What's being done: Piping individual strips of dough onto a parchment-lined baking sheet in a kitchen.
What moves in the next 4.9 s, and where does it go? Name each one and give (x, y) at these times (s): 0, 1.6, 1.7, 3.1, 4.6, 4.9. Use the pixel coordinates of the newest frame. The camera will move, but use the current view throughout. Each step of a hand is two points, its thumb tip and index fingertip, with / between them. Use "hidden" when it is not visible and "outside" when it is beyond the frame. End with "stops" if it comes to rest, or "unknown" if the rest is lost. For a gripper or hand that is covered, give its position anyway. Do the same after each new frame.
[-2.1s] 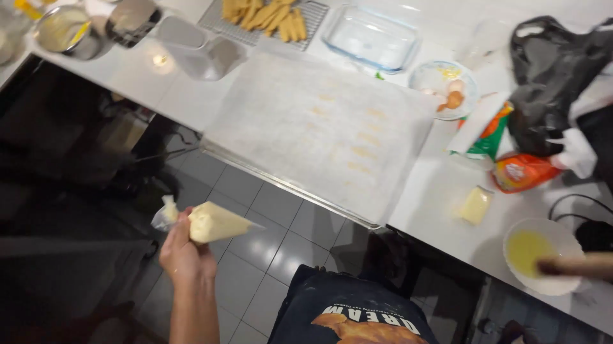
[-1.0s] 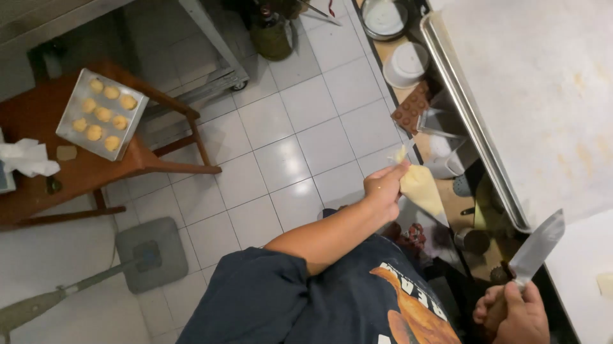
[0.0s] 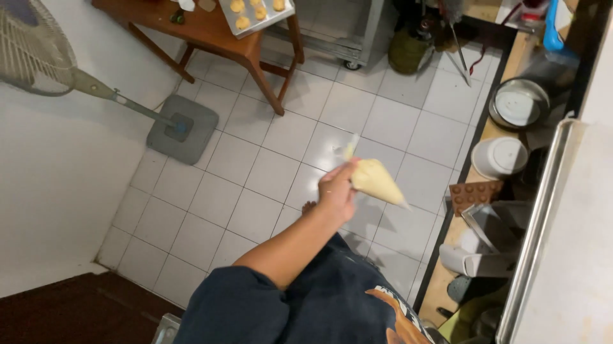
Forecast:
piping bag of pale dough: (375, 181) hidden (147, 150) (357, 181) (497, 246) (512, 299)
green and black scissors: (178, 15) (193, 36) (198, 40) (340, 261) (439, 272) (430, 312)

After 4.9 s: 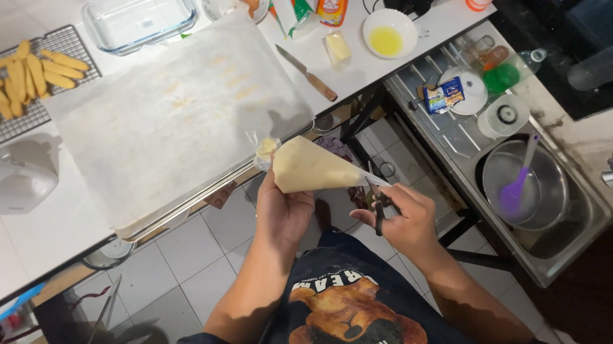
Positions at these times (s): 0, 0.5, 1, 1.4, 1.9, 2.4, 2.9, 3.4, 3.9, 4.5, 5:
piping bag of pale dough: (308, 167) (335, 100) (265, 106) (218, 127) (172, 177) (159, 172) (169, 161) (162, 184) (178, 176) (168, 188) (176, 193)
green and black scissors: (376, 203) (385, 135) (344, 95) (322, 81) (328, 86) stops
white parchment paper sheet: (182, 119) (182, 119) (182, 119) (182, 119) (182, 119) (182, 119) (184, 118) (153, 129) (125, 137) stops
left hand: (272, 157)/(289, 155) (302, 90)/(314, 92) (234, 104)/(237, 102) (207, 124)/(210, 121) (158, 194)/(157, 183) (9, 179)/outside (126, 225)/(126, 239) (122, 237)/(129, 246) (93, 250)/(107, 256) (62, 256)/(75, 259) (95, 233)/(86, 221)
right hand: (352, 207)/(373, 197) (367, 132)/(384, 128) (348, 104)/(361, 88) (315, 85)/(322, 72) (150, 199)/(148, 165) (173, 135)/(157, 144) (184, 131)/(170, 136) (183, 162)/(163, 162) (200, 152)/(182, 150) (183, 165)/(170, 159) (195, 167)/(182, 172)

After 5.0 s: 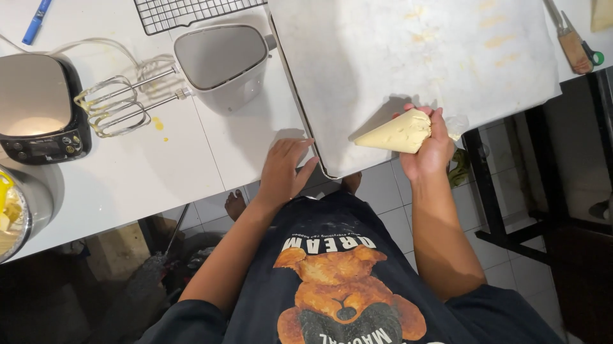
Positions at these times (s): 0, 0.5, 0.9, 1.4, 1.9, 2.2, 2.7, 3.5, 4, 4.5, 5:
piping bag of pale dough: (399, 134) (391, 134) (389, 132) (394, 130) (401, 128) (405, 127) (413, 124) (422, 121) (428, 119) (433, 119) (461, 120)
left hand: (316, 158)/(312, 141) (334, 174)/(332, 155) (333, 174)/(330, 157) (332, 177)/(329, 158) (331, 177)/(328, 159) (329, 177)/(326, 162) stops
right hand: (442, 111)/(421, 113) (427, 109)/(408, 112) (428, 109)/(409, 110) (433, 108)/(414, 111) (439, 106)/(423, 109) (443, 104)/(427, 108) (451, 101)/(433, 105) (461, 99)/(444, 105) (467, 98)/(453, 104) (471, 97)/(456, 103) (489, 115)/(474, 103)

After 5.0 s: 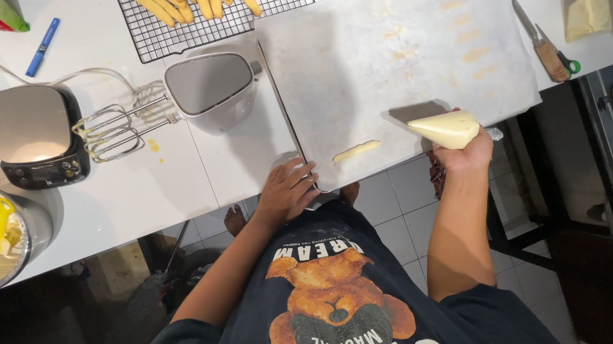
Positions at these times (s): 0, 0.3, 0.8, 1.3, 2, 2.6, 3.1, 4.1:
piping bag of pale dough: (448, 129) (390, 117) (367, 118) (363, 119) (375, 115) (384, 111) (392, 109) (407, 106)
right hand: (474, 124)/(459, 113) (424, 94)/(406, 97) (395, 88)/(381, 97) (389, 89)/(377, 97) (404, 86)/(392, 92) (415, 85)/(401, 90) (425, 83)/(407, 90) (444, 81)/(424, 88)

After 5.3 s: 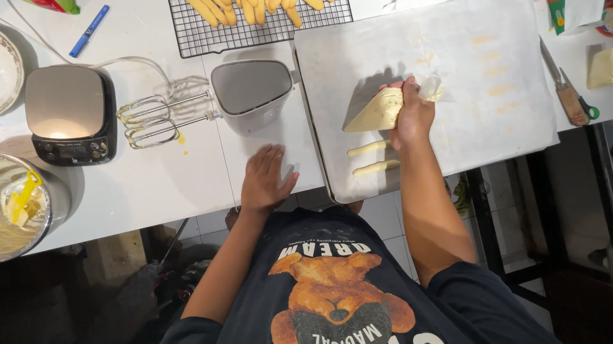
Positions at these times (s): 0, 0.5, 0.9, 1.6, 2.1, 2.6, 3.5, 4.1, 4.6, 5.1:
piping bag of pale dough: (378, 112) (379, 113) (379, 114) (391, 113) (401, 112) (410, 111) (430, 109) (395, 91) (375, 100) (375, 100)
right hand: (413, 78)/(395, 88) (412, 77)/(399, 86) (413, 80)/(402, 87) (427, 81)/(419, 87) (438, 80)/(426, 87) (451, 82)/(440, 89) (478, 85)/(459, 92) (438, 63)/(418, 67) (419, 61)/(396, 78) (417, 60)/(394, 78)

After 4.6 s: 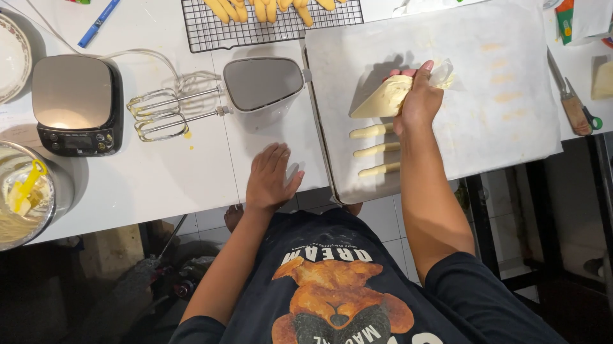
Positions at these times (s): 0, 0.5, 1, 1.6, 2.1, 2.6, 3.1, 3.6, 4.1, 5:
piping bag of pale dough: (384, 99) (384, 99) (394, 98) (405, 97) (417, 96) (428, 95) (460, 70) (406, 70) (384, 79) (388, 78)
right hand: (430, 62)/(406, 78) (428, 61)/(404, 78) (439, 61)/(414, 78) (453, 61)/(427, 81) (467, 62)/(440, 82) (477, 62)/(451, 82) (498, 56)/(495, 53) (466, 48)/(440, 57) (431, 41)/(405, 56) (436, 39)/(406, 57)

